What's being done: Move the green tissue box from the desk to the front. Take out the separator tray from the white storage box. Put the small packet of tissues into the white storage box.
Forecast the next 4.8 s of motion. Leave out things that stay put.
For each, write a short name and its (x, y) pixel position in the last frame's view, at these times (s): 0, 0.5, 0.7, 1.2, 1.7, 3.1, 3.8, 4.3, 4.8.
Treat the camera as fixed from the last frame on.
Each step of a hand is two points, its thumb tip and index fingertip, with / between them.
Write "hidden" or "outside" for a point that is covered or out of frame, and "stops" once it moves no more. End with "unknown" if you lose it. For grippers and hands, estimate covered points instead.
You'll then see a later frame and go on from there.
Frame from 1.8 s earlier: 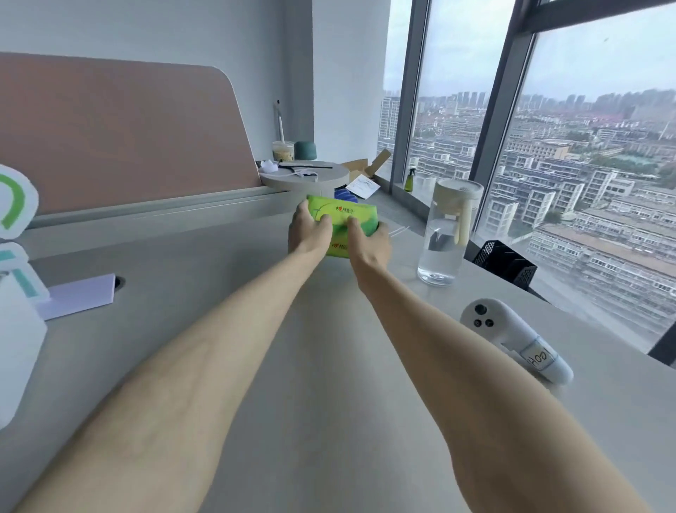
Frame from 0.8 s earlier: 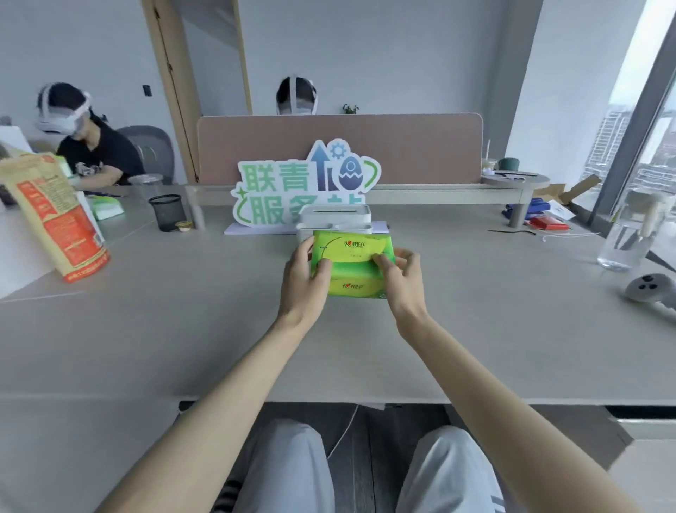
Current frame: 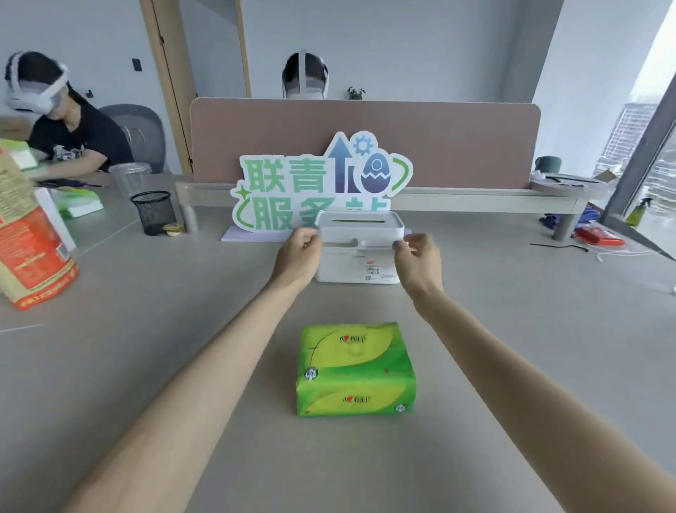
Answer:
white slotted separator tray: (359, 230) (356, 229) (353, 218) (244, 286) (171, 345) (159, 341) stops
small green tissue packet: hidden hidden hidden (352, 229) (352, 229) (357, 225) (250, 205) (142, 267) (131, 267)
left hand: (317, 237)/(322, 234) (329, 222)/(324, 217) (323, 213)/(328, 205) (184, 297)/(196, 279) (101, 354)/(113, 340) (340, 220)/(330, 214) (212, 209)/(216, 215) (91, 261)/(69, 273) (126, 272)/(122, 285)
right hand: (400, 241)/(402, 239) (386, 223)/(385, 232) (387, 215)/(386, 216) (265, 261)/(274, 259) (197, 314)/(206, 317) (373, 221)/(378, 210) (298, 183)/(300, 176) (206, 246)/(201, 246) (241, 268)/(233, 270)

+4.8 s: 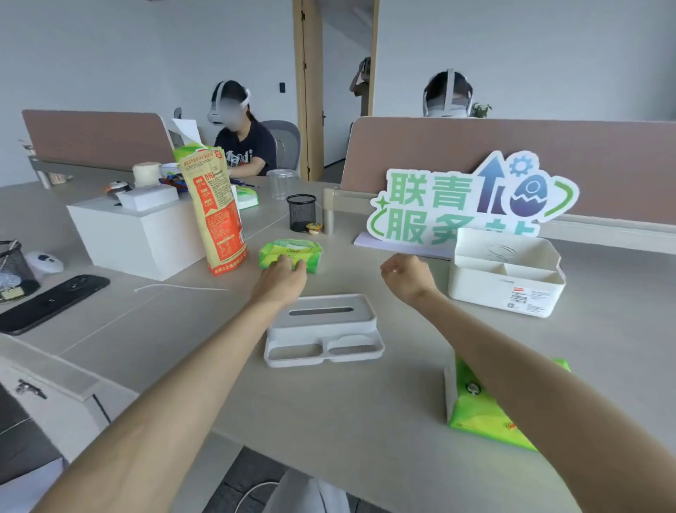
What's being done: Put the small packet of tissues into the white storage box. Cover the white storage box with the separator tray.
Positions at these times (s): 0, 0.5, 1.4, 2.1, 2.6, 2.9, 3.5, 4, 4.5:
large green tissue pack: (496, 407) (496, 407) (537, 239) (508, 239) (514, 256) (514, 256) (514, 256) hidden hidden
white slotted separator tray: (323, 329) (323, 329) (323, 329) (323, 329) (343, 330) (317, 331) (470, 242) (515, 244) (511, 247)
left hand: (299, 259)/(290, 269) (472, 325)/(453, 329) (525, 265)/(490, 202) (491, 247)/(489, 232) (329, 306)/(328, 291) (285, 328)/(284, 318) (428, 246)/(441, 234) (484, 243)/(480, 235) (474, 248)/(470, 234)
right hand: (388, 271)/(379, 272) (524, 337)/(509, 333) (576, 232)/(576, 226) (521, 247)/(514, 242) (372, 302)/(373, 290) (323, 336)/(343, 317) (478, 258)/(494, 241) (530, 247)/(544, 248) (525, 255)/(534, 261)

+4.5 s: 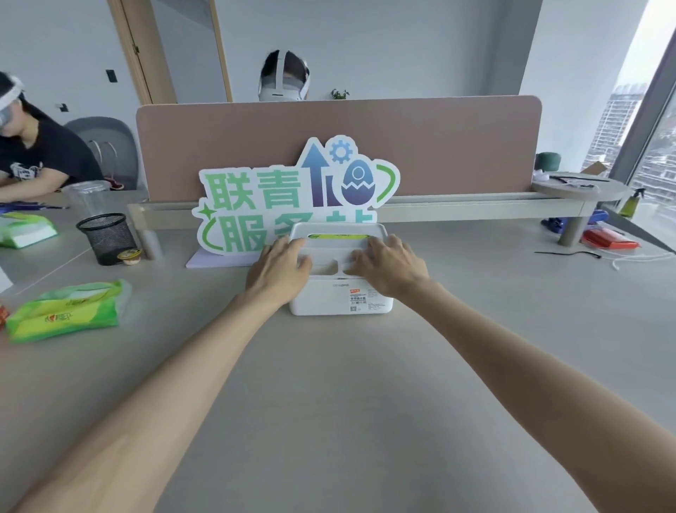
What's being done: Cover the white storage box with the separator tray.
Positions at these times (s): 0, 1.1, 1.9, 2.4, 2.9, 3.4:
white slotted separator tray: (338, 248) (335, 251) (340, 250) (340, 250) (551, 246) (587, 236)
white storage box: (340, 291) (340, 291) (340, 291) (342, 291) (545, 288) (589, 272)
left hand: (305, 254)/(303, 237) (304, 233)/(295, 227) (299, 233)/(298, 241) (303, 271)/(304, 260) (533, 269)/(486, 250) (586, 263)/(524, 243)
right hand: (357, 252)/(371, 253) (354, 235)/(367, 239) (382, 240)/(372, 242) (388, 261)/(371, 263) (590, 269)/(570, 260) (624, 265)/(603, 254)

